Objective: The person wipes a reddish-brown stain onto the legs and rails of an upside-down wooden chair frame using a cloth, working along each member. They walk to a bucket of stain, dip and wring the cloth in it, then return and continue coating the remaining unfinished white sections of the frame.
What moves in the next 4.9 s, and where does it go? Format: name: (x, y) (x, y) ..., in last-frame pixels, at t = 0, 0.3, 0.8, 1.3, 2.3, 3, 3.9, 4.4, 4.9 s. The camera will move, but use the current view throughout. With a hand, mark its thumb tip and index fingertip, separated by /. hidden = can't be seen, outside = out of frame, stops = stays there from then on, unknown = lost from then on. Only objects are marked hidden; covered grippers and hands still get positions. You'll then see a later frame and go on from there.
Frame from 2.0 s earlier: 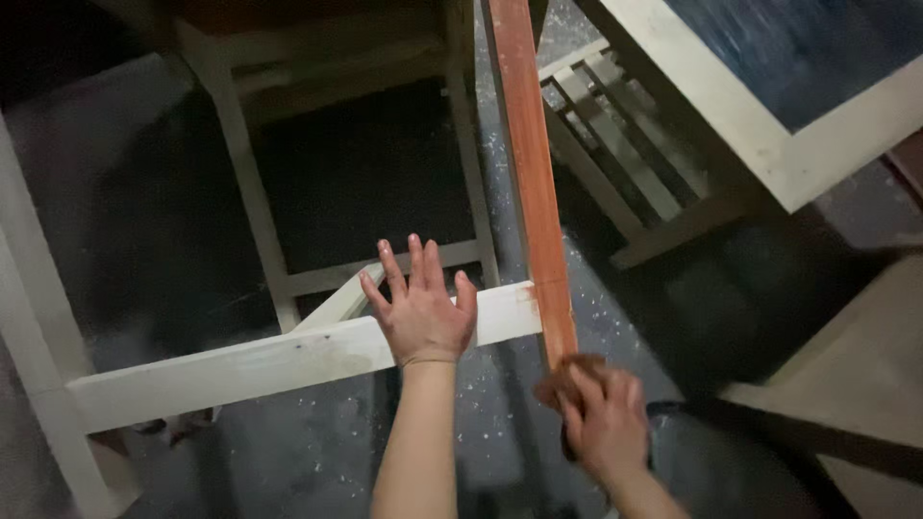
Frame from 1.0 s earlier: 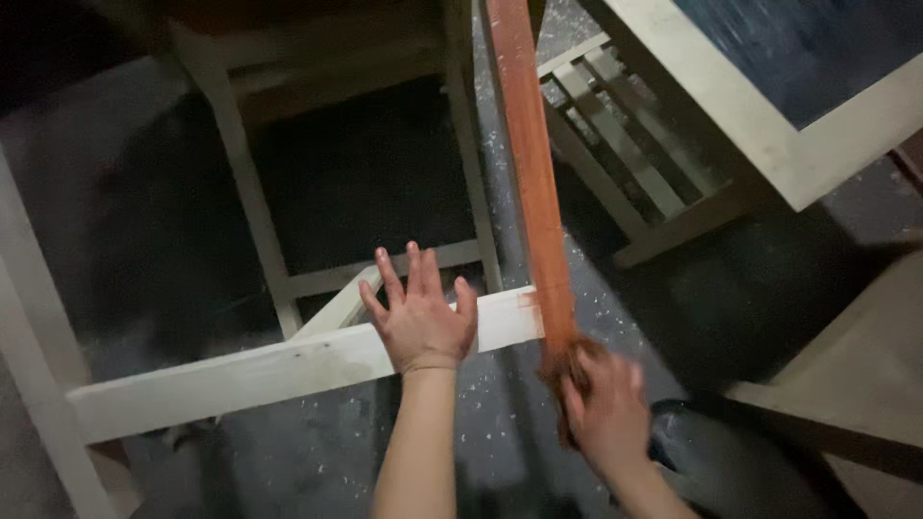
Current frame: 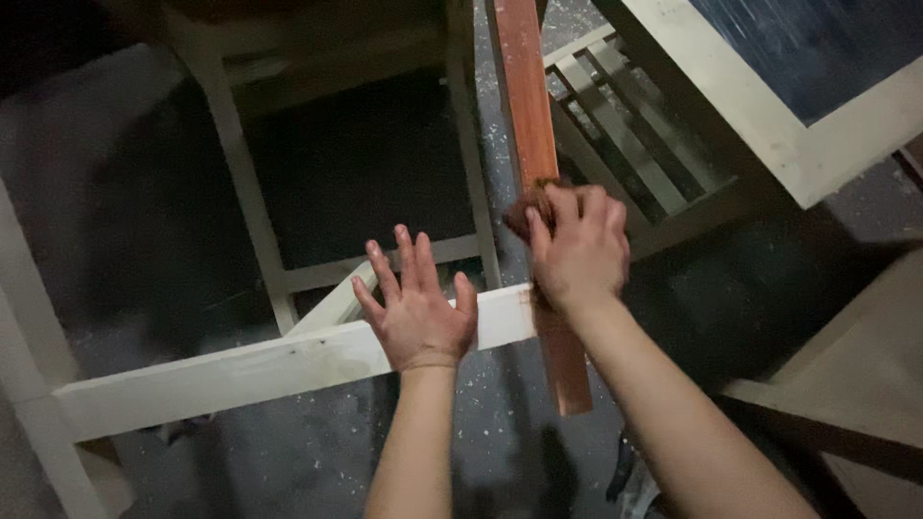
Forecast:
brown staining cloth: (539, 213) (573, 366) (537, 133) (585, 251) (589, 306) (579, 303) (559, 192) (577, 312) (539, 80)
left hand: (457, 279)/(417, 233) (463, 275)/(412, 229) (469, 290)/(427, 238) (481, 290)/(464, 235) (479, 296)/(445, 236) (470, 276)/(415, 226) (475, 290)/(430, 232) stops
right hand: (536, 230)/(555, 205) (565, 371)/(582, 331) (539, 138)/(564, 118) (578, 241)/(606, 232) (587, 302)/(608, 282) (572, 309)/(590, 278) (545, 187)/(578, 162) (572, 320)/(590, 293) (533, 82)/(564, 49)

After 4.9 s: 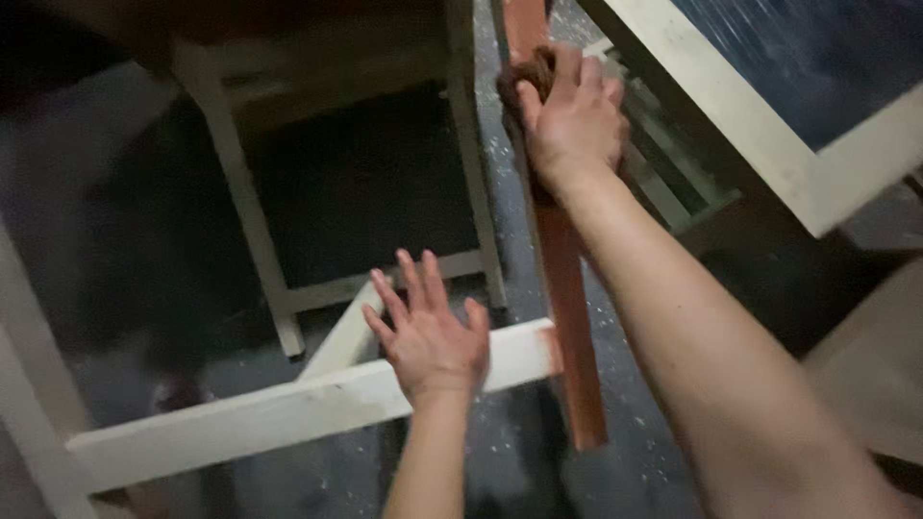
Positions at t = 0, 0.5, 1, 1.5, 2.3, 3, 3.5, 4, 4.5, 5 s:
brown staining cloth: (534, 89) (581, 378) (544, 94) (580, 362) (578, 352) (565, 122) (574, 185) (562, 69) (585, 65) (606, 252)
left hand: (467, 303)/(421, 247) (456, 290)/(412, 240) (473, 303)/(428, 250) (461, 283)/(426, 229) (474, 293)/(435, 239) (503, 311)/(450, 265) (469, 234)/(423, 184) (455, 175)/(411, 109) (443, 171)/(402, 101) (454, 161)/(419, 93)
right hand: (528, 92)/(559, 59) (573, 377)/(603, 339) (541, 100)/(575, 78) (574, 376)/(590, 342) (572, 363)/(598, 339) (554, 131)/(592, 109) (559, 200)/(588, 171) (551, 81)/(591, 48) (549, 71)/(589, 45) (612, 261)/(621, 198)

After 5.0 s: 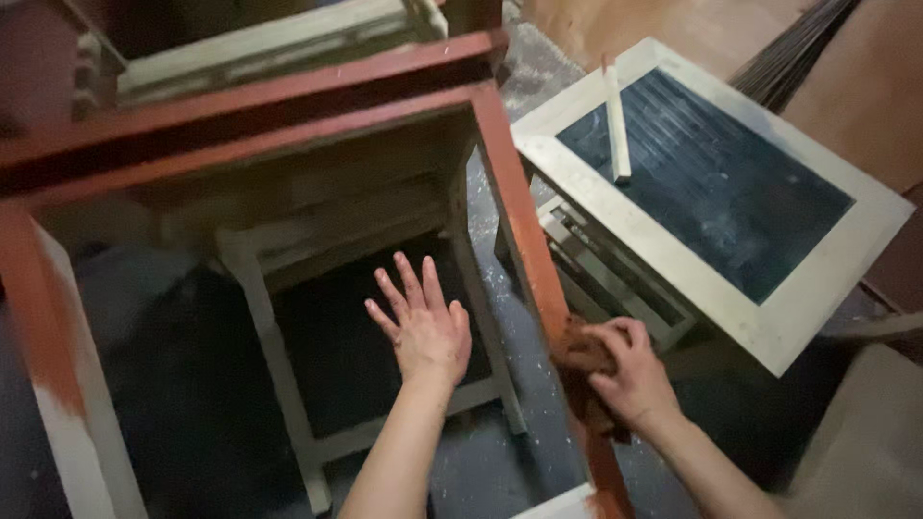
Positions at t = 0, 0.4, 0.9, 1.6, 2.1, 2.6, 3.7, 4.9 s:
brown staining cloth: (586, 366) (540, 274) (519, 228) (534, 181) (585, 322) (593, 339) (594, 315) (576, 243)
left hand: (454, 306)/(422, 258) (446, 274)/(409, 234) (447, 264)/(411, 227) (457, 255)/(426, 211) (464, 259)/(433, 215) (461, 266)/(431, 220) (467, 267)/(439, 214) (459, 265)/(431, 209)
right hand: (592, 373)/(589, 321) (555, 264)/(548, 217) (508, 245)/(525, 204) (523, 196)/(547, 148) (555, 351)/(598, 287) (563, 362)/(600, 309) (569, 327)/(606, 291) (537, 258)/(577, 218)

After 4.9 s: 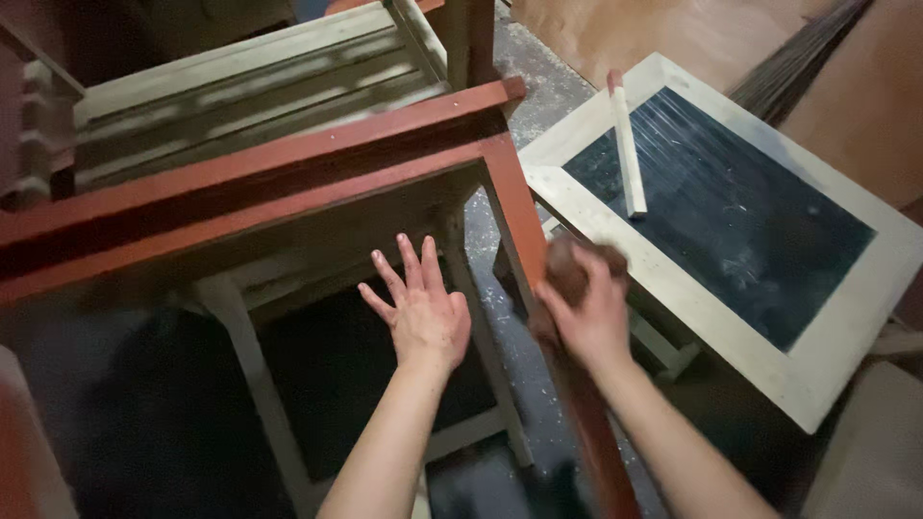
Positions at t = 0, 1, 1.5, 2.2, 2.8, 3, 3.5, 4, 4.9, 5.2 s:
brown staining cloth: (577, 274) (581, 288) (597, 320) (601, 314) (540, 168) (522, 171) (548, 253) (541, 197) (560, 195) (574, 246)
left hand: (454, 298)/(423, 239) (453, 295)/(427, 231) (453, 290)/(426, 227) (459, 278)/(435, 213) (445, 289)/(417, 225) (432, 275)/(400, 213) (448, 260)/(419, 193) (439, 251)/(420, 178) (451, 260)/(445, 187) (455, 258)/(444, 186)
right hand: (536, 290)/(577, 247) (546, 313)/(587, 270) (570, 341)/(611, 298) (570, 339)/(614, 298) (509, 199)/(550, 157) (493, 201)/(531, 158) (520, 276)/(559, 237) (515, 223)/(552, 185) (525, 216)/(564, 178) (544, 272)/(579, 235)

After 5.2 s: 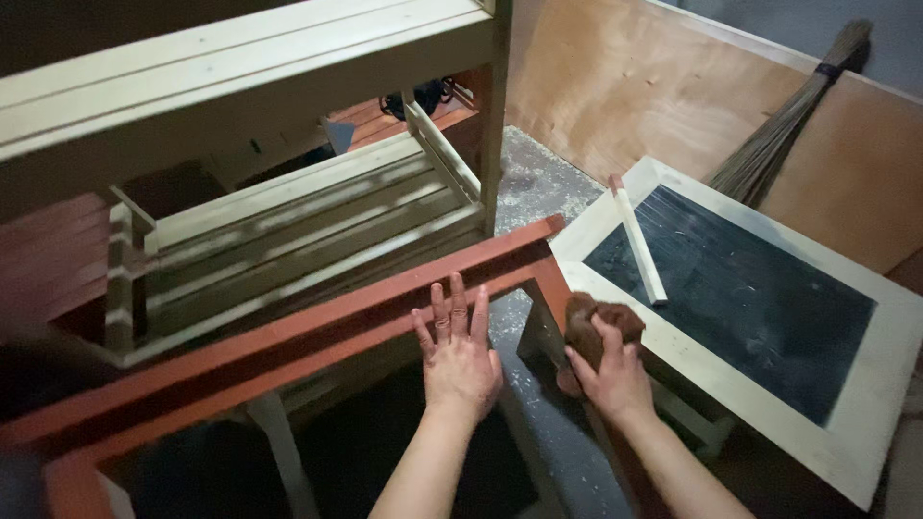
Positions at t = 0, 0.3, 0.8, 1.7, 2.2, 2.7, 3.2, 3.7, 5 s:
brown staining cloth: (597, 329) (622, 390) (552, 361) (358, 369) (543, 289) (329, 381) (496, 316) (425, 335) (273, 410)
left hand: (491, 353)/(477, 287) (486, 377)/(469, 313) (360, 399)/(329, 335) (264, 408)/(208, 348) (295, 402)/(248, 341) (282, 418)/(237, 357) (305, 401)/(267, 337) (205, 432)/(130, 402) (186, 434)/(132, 406)
right hand: (572, 356)/(600, 317) (597, 418)/(627, 376) (557, 336)/(560, 319) (382, 332)/(377, 328) (552, 262)/(539, 256) (340, 358)/(334, 354) (506, 312)/(503, 283) (431, 313)/(432, 308) (282, 402)/(275, 403)

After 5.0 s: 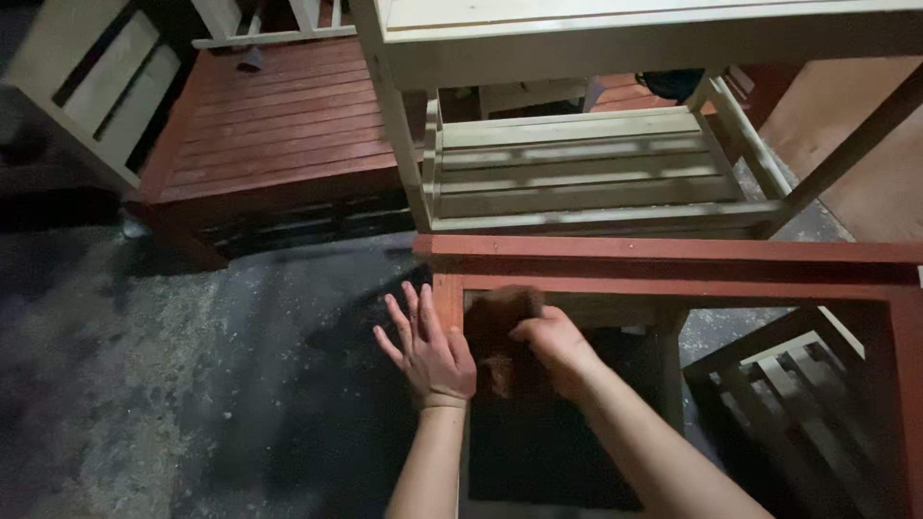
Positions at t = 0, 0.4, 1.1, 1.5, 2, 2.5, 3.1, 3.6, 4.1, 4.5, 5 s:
brown staining cloth: (505, 337) (481, 306) (502, 335) (484, 312) (488, 312) (493, 321) (493, 322) (628, 335) (550, 322) (528, 331) (743, 338)
left hand: (453, 326)/(422, 285) (453, 329)/(423, 287) (457, 334)/(426, 288) (459, 330)/(428, 288) (460, 336)/(428, 291) (458, 339)/(427, 295) (459, 338)/(427, 295) (461, 337)/(430, 294) (467, 340)/(435, 296) (461, 351)/(432, 307) (434, 344)/(404, 305)
right hand: (517, 334)/(505, 332) (467, 321)/(456, 314) (495, 338)/(491, 334) (475, 329)/(467, 324) (470, 321)/(461, 320) (480, 328)/(477, 327) (484, 324)/(473, 325) (663, 304)/(645, 300) (580, 313)/(573, 293) (568, 306)/(554, 294) (796, 306)/(781, 299)

